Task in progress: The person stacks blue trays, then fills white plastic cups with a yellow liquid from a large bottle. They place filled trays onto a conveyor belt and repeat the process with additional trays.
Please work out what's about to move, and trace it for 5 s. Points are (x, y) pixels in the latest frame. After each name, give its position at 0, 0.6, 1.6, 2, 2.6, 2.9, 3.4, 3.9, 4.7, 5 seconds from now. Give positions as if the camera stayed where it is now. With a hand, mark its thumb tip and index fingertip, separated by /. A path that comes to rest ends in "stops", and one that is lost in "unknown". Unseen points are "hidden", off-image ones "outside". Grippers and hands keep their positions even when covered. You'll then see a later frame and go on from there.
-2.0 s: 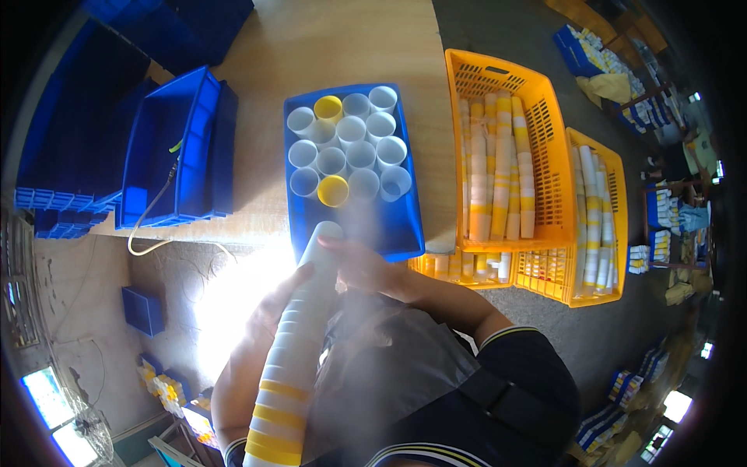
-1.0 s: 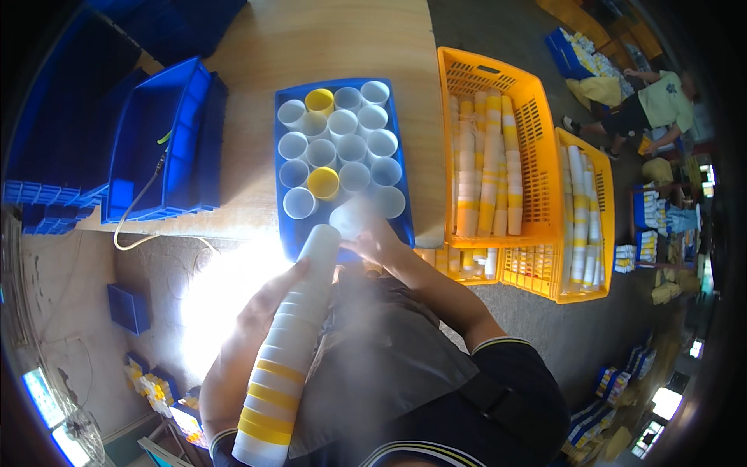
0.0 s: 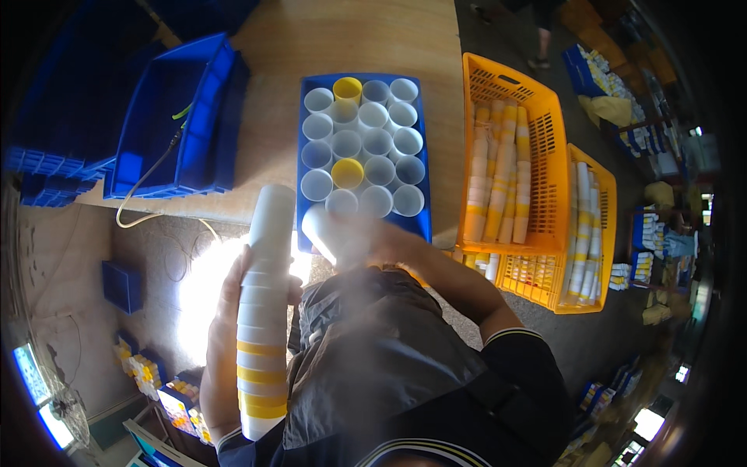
blue plastic tray: (363, 162) (363, 162) (363, 162) (363, 162) (363, 162) (361, 164) (297, 258) (235, 363) (182, 357) (170, 366)
stack of white and yellow cups: (265, 309) (305, 328) (271, 313) (277, 300) (331, 229) (367, 131) (423, 122) (383, 125) hidden hidden
green air blow gun with hose: (182, 114) (182, 114) (182, 114) (182, 114) (182, 114) (182, 114) (182, 114) (210, 100) (164, 351) (140, 345)
white plastic cup: (316, 186) (316, 186) (316, 186) (316, 186) (314, 198) (313, 203) (238, 279) (234, 386) (192, 370) (184, 377)
white plastic cup: (407, 201) (407, 201) (407, 201) (407, 201) (407, 201) (409, 195) (306, 328) (265, 377) (187, 356) (172, 361)
white plastic cup: (376, 202) (376, 202) (376, 202) (376, 202) (376, 202) (378, 199) (287, 311) (261, 376) (196, 354) (184, 361)
white plastic cup: (342, 204) (342, 204) (342, 204) (342, 204) (342, 204) (345, 200) (261, 296) (245, 383) (191, 364) (180, 371)
white plastic cup: (321, 230) (316, 218) (316, 218) (315, 224) (313, 231) (312, 234) (223, 306) (242, 408) (200, 384) (191, 391)
white plastic cup: hidden (385, 234) (403, 230) (410, 229) (410, 229) (411, 230) (296, 352) (286, 392) (206, 359) (190, 365)
white plastic cup: hidden hidden (365, 207) (380, 227) (380, 227) (379, 231) (271, 336) (269, 399) (203, 368) (189, 373)
white plastic cup: hidden hidden hidden (317, 205) (338, 225) (345, 232) (247, 322) (256, 403) (201, 376) (189, 383)
left hand: (248, 254)/(292, 258) (314, 288)/(342, 292) (263, 289)/(296, 270) (266, 295)/(288, 268) (291, 250)/(306, 223) (361, 263)/(355, 248) (245, 316)/(250, 314) (256, 407)/(260, 404) (201, 382)/(210, 387) (188, 389)/(198, 391)
right hand: (336, 206)/(322, 215) (381, 252)/(387, 216) (352, 231)/(361, 193) (319, 248)/(295, 223) (341, 261)/(337, 196) (386, 164)/(384, 118) (404, 117)/(413, 92) (194, 96)/(204, 116) (160, 346)/(157, 337) (141, 347)/(138, 338)

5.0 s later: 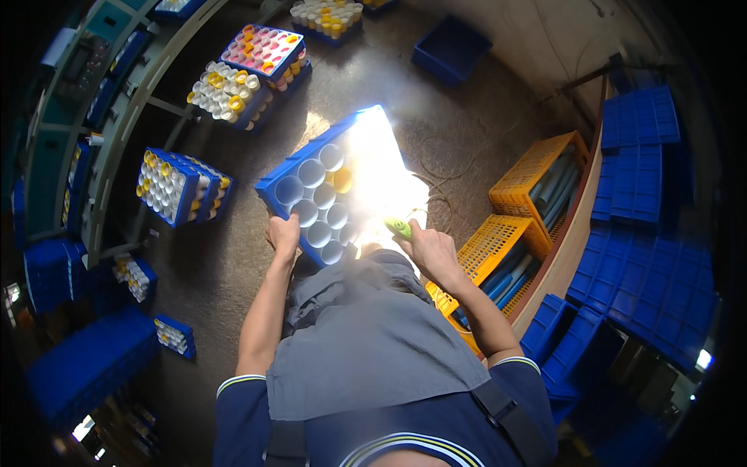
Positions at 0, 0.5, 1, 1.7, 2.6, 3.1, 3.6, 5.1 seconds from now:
blue plastic tray: (338, 187) (338, 154) (337, 159) (345, 168) (328, 156) (301, 114) (304, 95) (324, 22)
green air blow gun with hose: (399, 229) (440, 132) (424, 116) (398, 145) (379, 180) (397, 96) (407, 97) outside
white plastic cup: (310, 174) (300, 156) (303, 159) (326, 148) (306, 140) (279, 122) (275, 112) (302, 35)
white plastic cup: (348, 235) hidden hidden hidden hidden (309, 161) (307, 143) hidden
white plastic cup: (336, 216) (325, 195) (327, 198) hidden hidden (302, 151) (298, 136) hidden
white plastic cup: (324, 196) (312, 176) (315, 180) (334, 170) (319, 159) (291, 138) (287, 125) (315, 43)
white plastic cup: (288, 190) (274, 170) (278, 175) (303, 158) (289, 153) (257, 137) (253, 126) (288, 44)
white plastic cup: (331, 252) (315, 229) (318, 233) (334, 227) (328, 211) (293, 181) (289, 162) (326, 66)
white plastic cup: (319, 233) (302, 211) (306, 215) (323, 206) (315, 192) (282, 168) (278, 151) (313, 62)
white plastic cup: (303, 212) (289, 195) (293, 199) (313, 183) (304, 175) (272, 157) (267, 144) (300, 57)
left hand: (296, 211)/(288, 218) (282, 185)/(277, 197) (285, 188)/(280, 205) (301, 181)/(286, 182) (289, 173)/(286, 183) (260, 148)/(259, 161) (259, 132)/(259, 142) (292, 40)/(286, 51)
right hand: (397, 239)/(411, 227) (435, 140)/(451, 146) (423, 125)/(441, 128) (402, 158)/(407, 152) (377, 190)/(391, 181) (392, 104)/(414, 109) (401, 102)/(422, 114) (370, 1)/(381, 3)

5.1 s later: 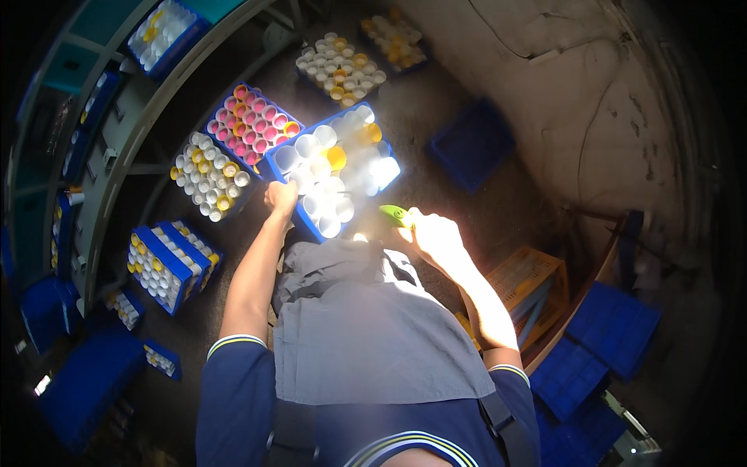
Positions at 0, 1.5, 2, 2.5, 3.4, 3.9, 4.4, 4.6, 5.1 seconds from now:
blue plastic tray: (334, 170) outside outside outside outside hidden hidden hidden hidden
green air blow gun with hose: (396, 215) (408, 42) (393, 83) hidden hidden hidden hidden hidden (276, 439)
white plastic cup: (305, 146) (236, 28) (224, 5) hidden hidden hidden hidden hidden hidden
white plastic cup: hidden (271, 2) outside hidden hidden hidden hidden hidden hidden
white plastic cup: (319, 168) (254, 15) outside hidden hidden hidden hidden hidden hidden
white plastic cup: (286, 158) (247, 40) (235, 11) hidden hidden hidden hidden hidden hidden
white plastic cup: (329, 225) outside outside hidden hidden hidden hidden hidden hidden
white plastic cup: (314, 207) (284, 12) outside hidden hidden hidden hidden hidden hidden
white plastic cup: (300, 182) (266, 26) outside hidden hidden hidden hidden hidden hidden
left hand: (291, 182)/(284, 189) (250, 20)/(255, 30) (252, 171)/(253, 178) (304, 296)/(314, 298) (223, 323)/(234, 323) (253, 310)/(264, 304) (310, 327)/(320, 324) (299, 379)/(302, 368) (300, 449)/(300, 446)
right hand: (399, 226)/(412, 216) (403, 46)/(417, 50) (390, 95)/(395, 97) (368, 179)/(377, 180) (79, 139)/(74, 128) (148, 226)/(154, 224) (175, 295)/(175, 294) (184, 343)/(186, 337) (198, 354)/(198, 348)

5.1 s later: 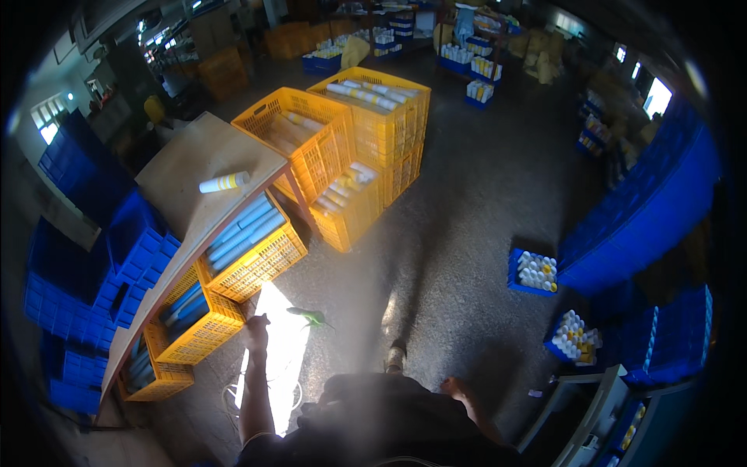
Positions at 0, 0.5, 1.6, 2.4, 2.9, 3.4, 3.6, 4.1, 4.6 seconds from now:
green air blow gun with hose: (308, 316) (178, 160) hidden hidden hidden hidden hidden hidden hidden
left hand: (265, 316)/(266, 321) (211, 201)/(203, 194) (393, 175)/(392, 183) (490, 117)/(488, 121) (448, 118)/(448, 121) (491, 94)/(488, 97) (501, 93)/(499, 96) (508, 94)/(506, 96) (518, 85)/(515, 87)
right hand: (439, 386)/(443, 384) (437, 311)/(443, 310) (497, 193)/(496, 197) (518, 151)/(517, 154) (531, 132)/(532, 134) (533, 118)/(533, 120) (535, 116)/(535, 119) (546, 107)/(546, 111) (547, 105)/(547, 108)

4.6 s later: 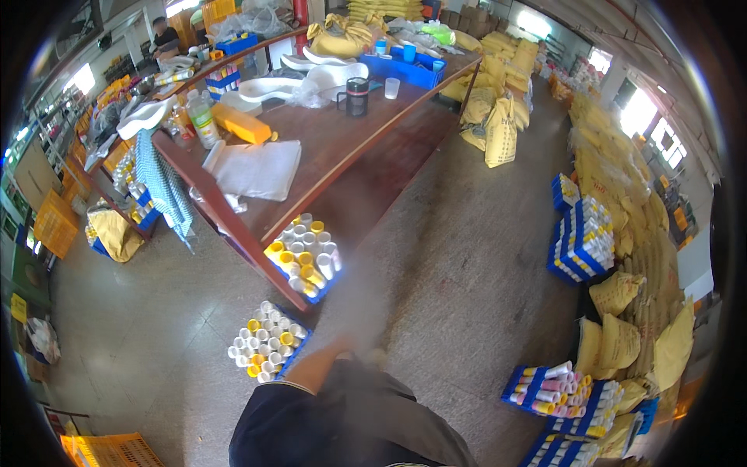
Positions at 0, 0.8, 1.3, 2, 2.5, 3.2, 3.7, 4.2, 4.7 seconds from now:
left hand: (359, 346)/(352, 345) (425, 50)/(423, 21) (324, 94)/(323, 83) (314, 129)/(308, 129) (316, 131)/(310, 126) stops
right hand: (426, 414)/(426, 415) (465, 239)/(464, 237) (410, 97)/(421, 100) (418, 103)/(431, 102) stops

